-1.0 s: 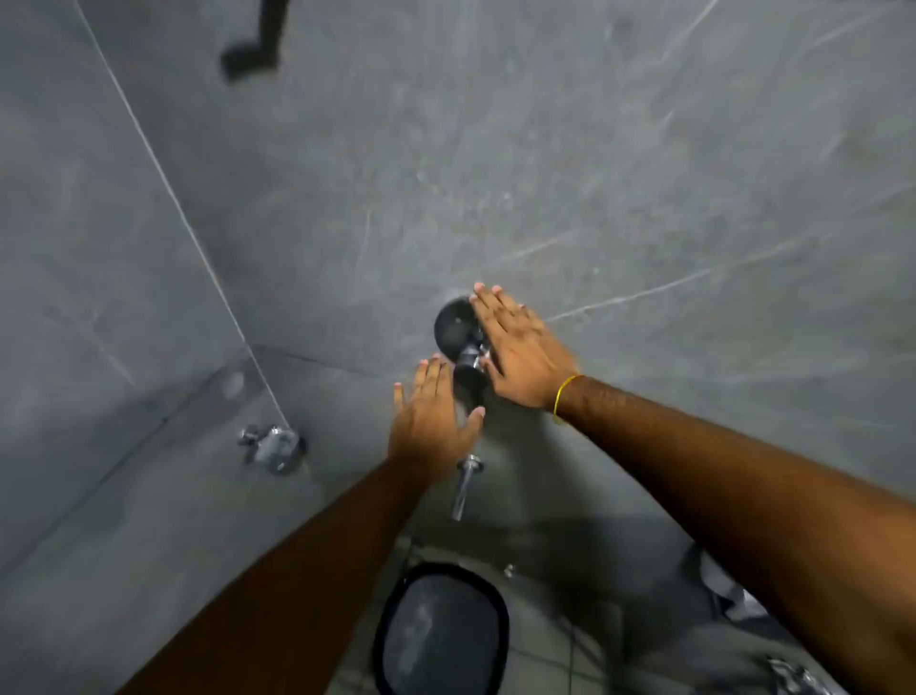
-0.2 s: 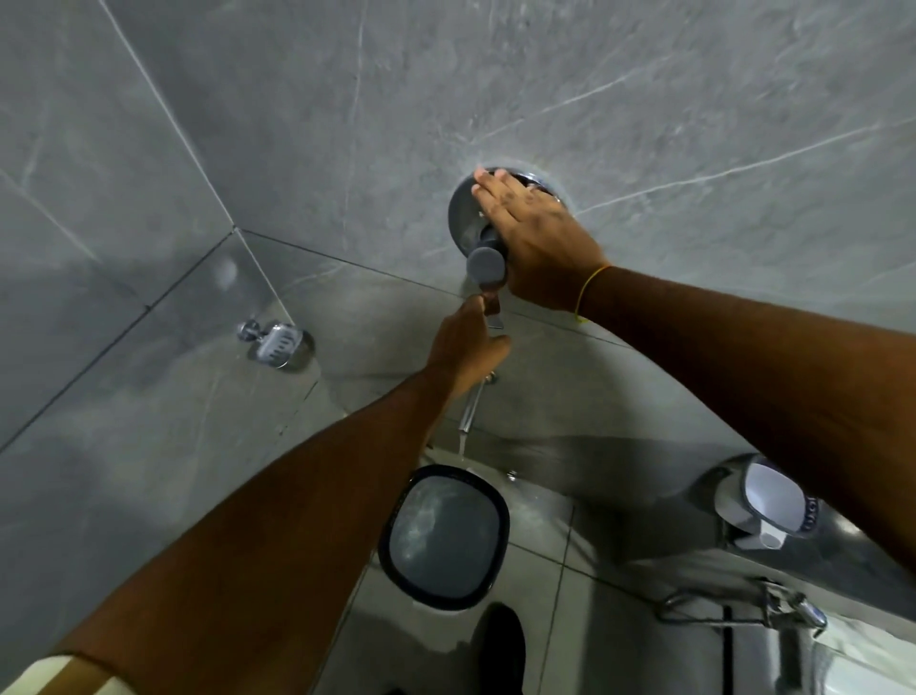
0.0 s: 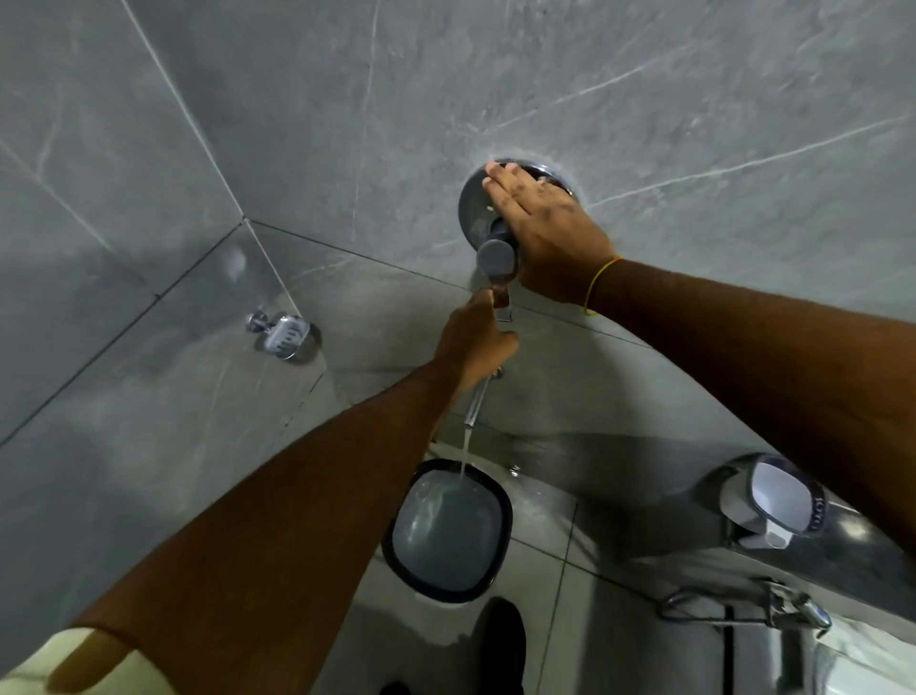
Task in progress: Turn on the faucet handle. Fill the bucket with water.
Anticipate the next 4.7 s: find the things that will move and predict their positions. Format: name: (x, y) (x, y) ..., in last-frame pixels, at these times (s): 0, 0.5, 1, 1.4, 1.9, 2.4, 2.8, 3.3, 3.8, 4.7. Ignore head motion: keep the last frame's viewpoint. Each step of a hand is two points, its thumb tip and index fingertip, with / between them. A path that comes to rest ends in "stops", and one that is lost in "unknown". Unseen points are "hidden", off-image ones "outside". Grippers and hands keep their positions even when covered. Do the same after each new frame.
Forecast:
left hand: (510, 334)/(499, 300) (509, 333)/(497, 297) (507, 333)/(497, 297) (508, 334)/(496, 296) (507, 333)/(493, 297) (510, 334)/(495, 297) (512, 334)/(494, 297) (514, 336)/(496, 303) (513, 334)/(493, 300) (489, 322)/(480, 286)
right hand: (507, 252)/(495, 178) (507, 251)/(494, 181) (509, 242)/(495, 188) (511, 235)/(494, 190) (514, 235)/(496, 191) (513, 228)/(499, 192) (510, 225)/(499, 192) (515, 216)/(504, 191) (522, 192)/(529, 207) (524, 205)/(529, 192)

